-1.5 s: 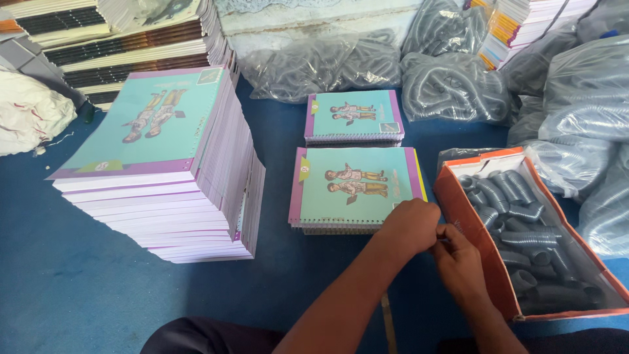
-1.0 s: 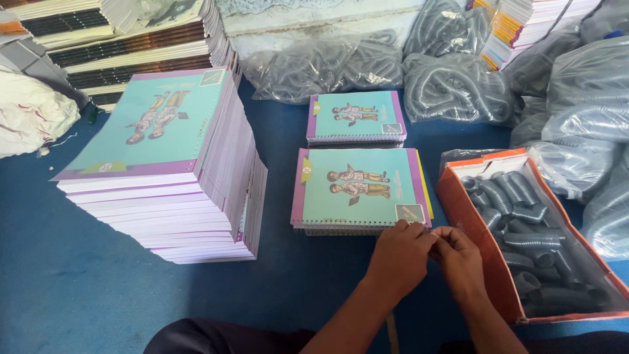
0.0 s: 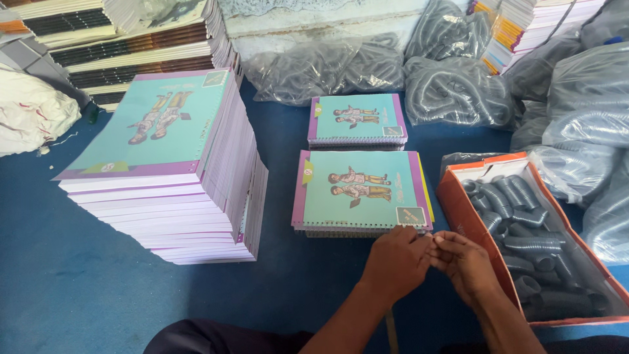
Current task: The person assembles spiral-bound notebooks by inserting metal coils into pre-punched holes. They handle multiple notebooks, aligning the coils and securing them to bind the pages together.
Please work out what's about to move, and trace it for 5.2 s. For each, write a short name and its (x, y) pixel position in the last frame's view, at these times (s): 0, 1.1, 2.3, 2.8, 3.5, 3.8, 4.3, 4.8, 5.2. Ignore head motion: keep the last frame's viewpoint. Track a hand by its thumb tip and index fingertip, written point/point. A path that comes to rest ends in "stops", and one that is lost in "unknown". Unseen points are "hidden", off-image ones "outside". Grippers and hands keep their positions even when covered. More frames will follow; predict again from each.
teal and purple spiral-bound notebook: (361, 189) (362, 188) (363, 190) (363, 189) (362, 200) (362, 205) (362, 208) (376, 208) (378, 219)
left hand: (430, 253)/(427, 243) (427, 240)/(427, 232) (404, 236)/(410, 240) (368, 218)/(365, 220) (358, 231)/(361, 233) (334, 223)/(330, 225) (331, 220)/(318, 215) (340, 222)/(335, 204) (343, 229)/(336, 206)
right hand: (440, 239)/(434, 239) (439, 233)/(433, 234) (432, 237)/(429, 237) (450, 229)/(442, 235) (422, 235)/(412, 239) (415, 244)/(408, 242) (401, 259)/(398, 253) (424, 236)/(418, 225) (431, 236)/(421, 232)

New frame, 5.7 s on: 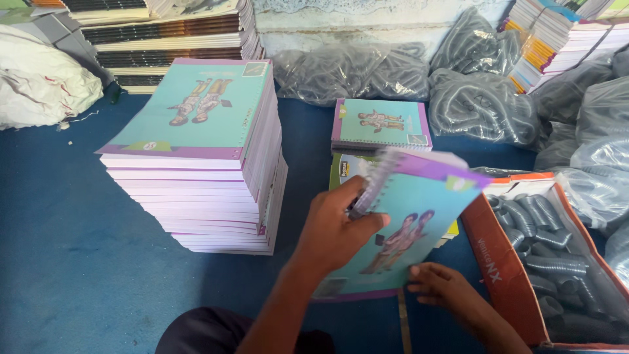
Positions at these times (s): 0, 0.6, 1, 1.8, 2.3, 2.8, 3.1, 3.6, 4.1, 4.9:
teal and purple spiral-bound notebook: (398, 236) (346, 273) (359, 274) (362, 270) (362, 269) (357, 261) (354, 263) (352, 262) stops
left hand: (383, 218)/(371, 202) (376, 262)/(383, 244) (390, 275)/(394, 254) (433, 267)/(426, 229) (428, 252)/(434, 234) (422, 235)/(431, 221) (407, 225)/(423, 216) (421, 215)/(421, 214) (426, 213)/(420, 209) (415, 232)/(422, 222)
right hand: (417, 269)/(409, 273) (445, 269)/(439, 267) (470, 248)/(457, 256) (462, 248)/(448, 248) (453, 241)/(443, 242) (440, 235)/(437, 237) (429, 227)/(424, 229) (426, 222)/(421, 228) (427, 216)/(418, 223) (433, 218)/(431, 223)

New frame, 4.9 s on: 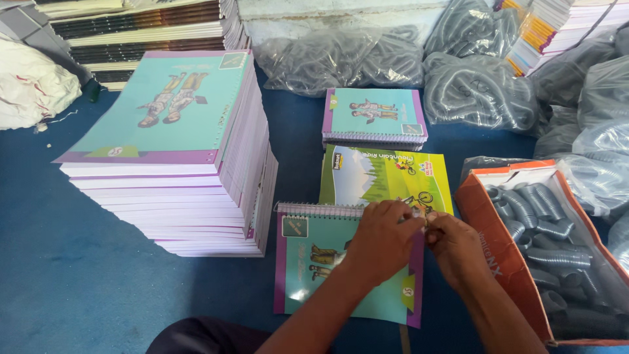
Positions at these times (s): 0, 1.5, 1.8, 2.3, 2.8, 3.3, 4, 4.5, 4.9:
teal and purple spiral-bound notebook: (349, 264) (352, 264) (354, 268) (354, 270) (348, 263) (405, 243) (409, 248) (407, 242) (406, 239)
left hand: (414, 235)/(421, 223) (408, 232)/(400, 213) (418, 241)/(406, 216) (419, 254)/(418, 218) (369, 248)/(369, 220) (366, 228)/(360, 207) (363, 255)/(352, 223) (352, 254)/(351, 236) (350, 242)/(351, 235)
right hand: (433, 217)/(431, 223) (408, 244)/(413, 216) (418, 248)/(422, 224) (414, 261)/(408, 246) (416, 256)/(418, 239) (437, 250)/(435, 233) (433, 260)/(439, 241) (426, 251)/(430, 241) (433, 246)/(433, 239)

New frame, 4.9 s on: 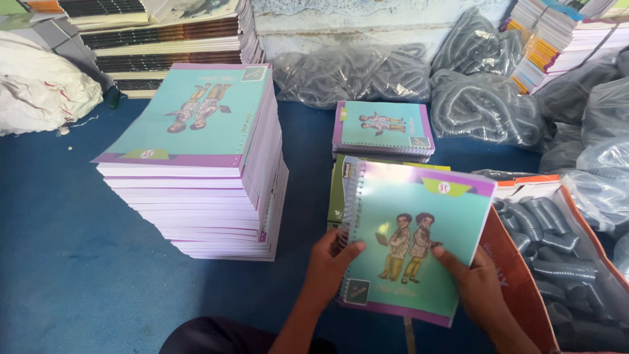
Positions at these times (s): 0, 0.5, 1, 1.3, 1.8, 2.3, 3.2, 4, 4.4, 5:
teal and purple spiral-bound notebook: (413, 244) (416, 251) (415, 254) (421, 249) (428, 204) (415, 206) (392, 202) (392, 202) (414, 211) (416, 208)
left hand: (360, 245)/(360, 239) (355, 241)/(352, 228) (355, 250)/(349, 233) (370, 258)/(353, 224) (402, 216)/(391, 196) (464, 249)/(435, 216) (337, 120)/(325, 122) (340, 134)/(341, 118) (435, 178)/(436, 174) (461, 244)/(458, 237)
right hand: (439, 251)/(439, 245) (449, 251)/(445, 247) (452, 251)/(448, 245) (458, 243)/(450, 234) (458, 196)/(457, 191) (518, 193)/(441, 205) (471, 197)/(446, 204) (462, 202)/(447, 210) (483, 195)/(441, 204) (475, 201)/(441, 207)

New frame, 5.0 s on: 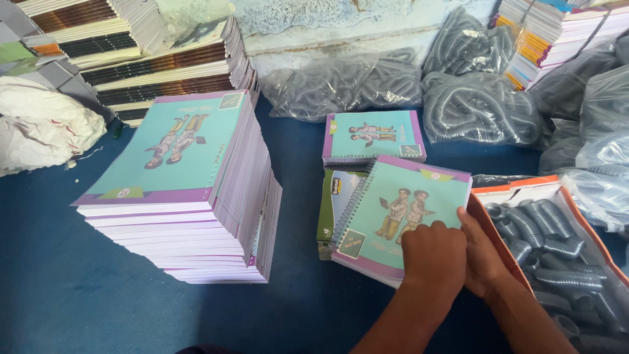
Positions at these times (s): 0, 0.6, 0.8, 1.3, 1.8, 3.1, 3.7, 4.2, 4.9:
teal and purple spiral-bound notebook: (405, 221) (404, 225) (403, 226) (397, 228) (390, 239) (383, 229) (390, 175) (392, 176) (388, 158)
left hand: (452, 257)/(449, 250) (348, 222)/(335, 210) (330, 228)/(322, 229) (344, 258)/(356, 261) (356, 268)/(356, 259) (323, 228)/(324, 216) (332, 185)/(326, 169) (334, 199)/(327, 184) (338, 185)/(338, 175)
right hand: (463, 211)/(432, 218) (439, 224)/(431, 223) (438, 224)/(430, 225) (431, 227)/(424, 221) (450, 237)/(433, 238) (449, 224)/(446, 229) (448, 195)/(447, 179) (441, 211)/(440, 198) (443, 188)/(440, 189)

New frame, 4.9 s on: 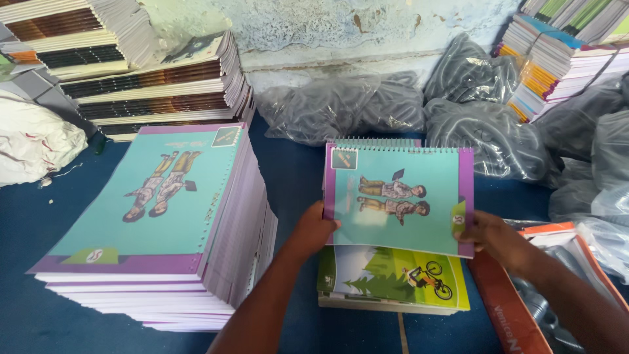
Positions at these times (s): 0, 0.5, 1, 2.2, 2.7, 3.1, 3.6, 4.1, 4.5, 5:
teal and purple spiral-bound notebook: (398, 199) (386, 164) (385, 163) (377, 162) stops
left hand: (340, 222)/(340, 210) (340, 181)/(338, 174) (337, 178)/(337, 172) (334, 175)/(335, 173) (332, 177)/(326, 179) (336, 175)/(315, 157) (360, 255)/(360, 243) (340, 318)/(315, 273) (331, 315)/(311, 276) (268, 348)/(266, 324)
right hand: (457, 230)/(452, 229) (442, 185)/(434, 189) (429, 181)/(425, 187) (424, 180)/(423, 187) (419, 185)/(422, 193) (427, 182)/(447, 190) (409, 251)/(414, 239) (447, 295)/(474, 267) (446, 296)/(471, 268) (432, 302)/(453, 272)

